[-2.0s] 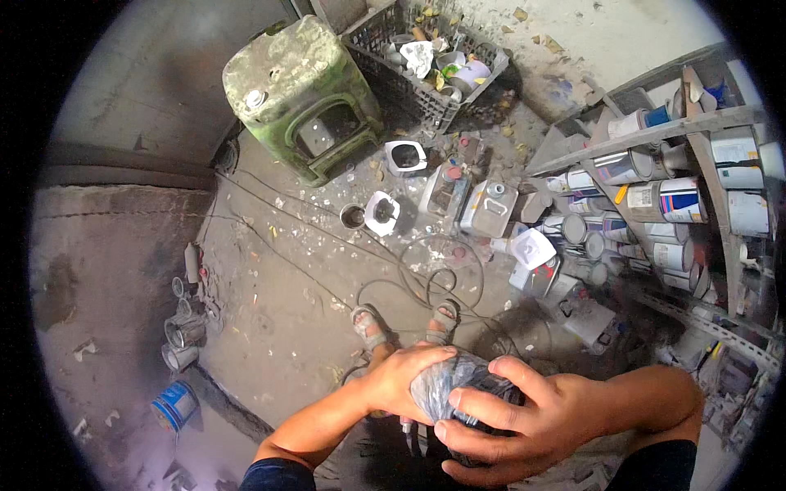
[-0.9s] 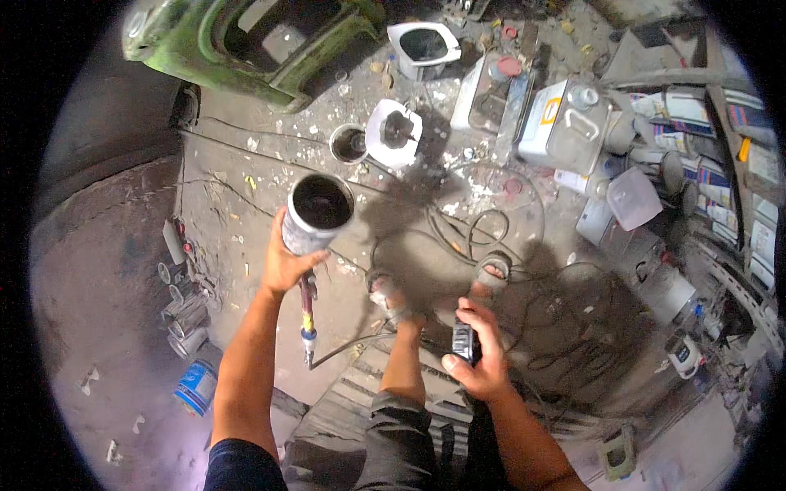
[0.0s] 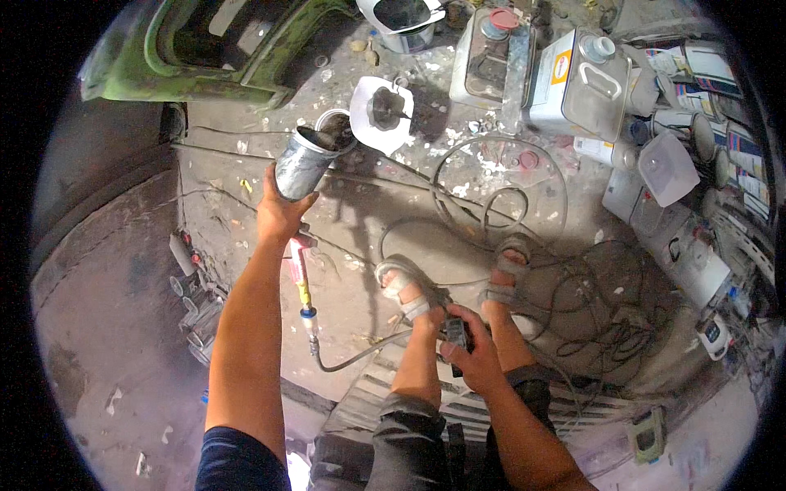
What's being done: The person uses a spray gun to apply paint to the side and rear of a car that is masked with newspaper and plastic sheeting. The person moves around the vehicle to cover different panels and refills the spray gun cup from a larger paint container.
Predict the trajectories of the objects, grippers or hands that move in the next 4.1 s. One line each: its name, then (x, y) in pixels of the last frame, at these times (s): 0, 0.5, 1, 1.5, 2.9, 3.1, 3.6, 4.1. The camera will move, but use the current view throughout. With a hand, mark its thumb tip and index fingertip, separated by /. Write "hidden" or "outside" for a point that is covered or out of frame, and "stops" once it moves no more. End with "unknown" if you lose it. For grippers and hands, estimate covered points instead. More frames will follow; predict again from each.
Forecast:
spray gun with metal cup: (298, 196) (297, 193) (295, 186) (295, 188) (216, 336) (253, 387) (195, 340) (224, 372)
round spray cup lid: (456, 340) (456, 342) (460, 347) (459, 350) (197, 440) (226, 432) (504, 204) (518, 147)
black air hose: (356, 357) (355, 374) (362, 383) (366, 387) hidden hidden (323, 403) (366, 400)
left hand: (313, 195)/(273, 165) (314, 196)/(272, 163) (311, 192)/(269, 156) (312, 193)/(267, 159) (223, 368)/(225, 342) (245, 383)/(259, 367) (233, 406)/(253, 372) (278, 401)/(280, 403)
right hand: (442, 348)/(451, 314) (445, 346)/(453, 315) (455, 339)/(455, 316) (458, 340)/(454, 314) (175, 424)/(190, 408) (200, 401)/(209, 395) (517, 161)/(490, 174) (523, 118)/(515, 130)

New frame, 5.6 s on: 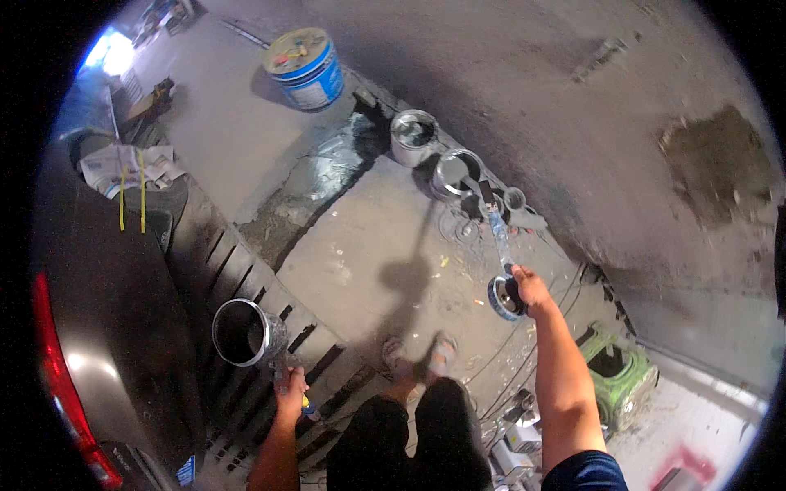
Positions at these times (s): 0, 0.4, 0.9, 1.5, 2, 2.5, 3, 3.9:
spray gun with metal cup: (260, 341) (250, 280) (270, 212) (275, 199) (264, 188) (281, 184) (273, 190) (275, 205)
round spray cup lid: (506, 297) (481, 226) (414, 263) (341, 245) (294, 190) (298, 187) (283, 207) (280, 235)
flat metal stirring stick: (497, 233) (478, 195) stops
small paintbrush: (300, 50) (300, 50) (300, 50) (300, 50) (300, 50) (300, 50) (304, 38) (279, 57)
black air hose: (344, 417) (320, 344) (300, 316) (282, 289) hidden hidden hidden hidden
left hand: (298, 371)/(299, 376) (286, 300)/(289, 306) (291, 237)/(278, 231) (285, 225)/(280, 223) (272, 205)/(274, 202) (282, 199)/(277, 195) (274, 211)/(270, 214) (271, 232)/(269, 237)
right hand: (514, 267)/(506, 274) (485, 206)/(485, 211) (413, 237)/(408, 245) (349, 218)/(344, 228) (303, 161)/(306, 176) (329, 76)/(333, 79) (311, 47)/(319, 38) (286, 61)/(302, 59)

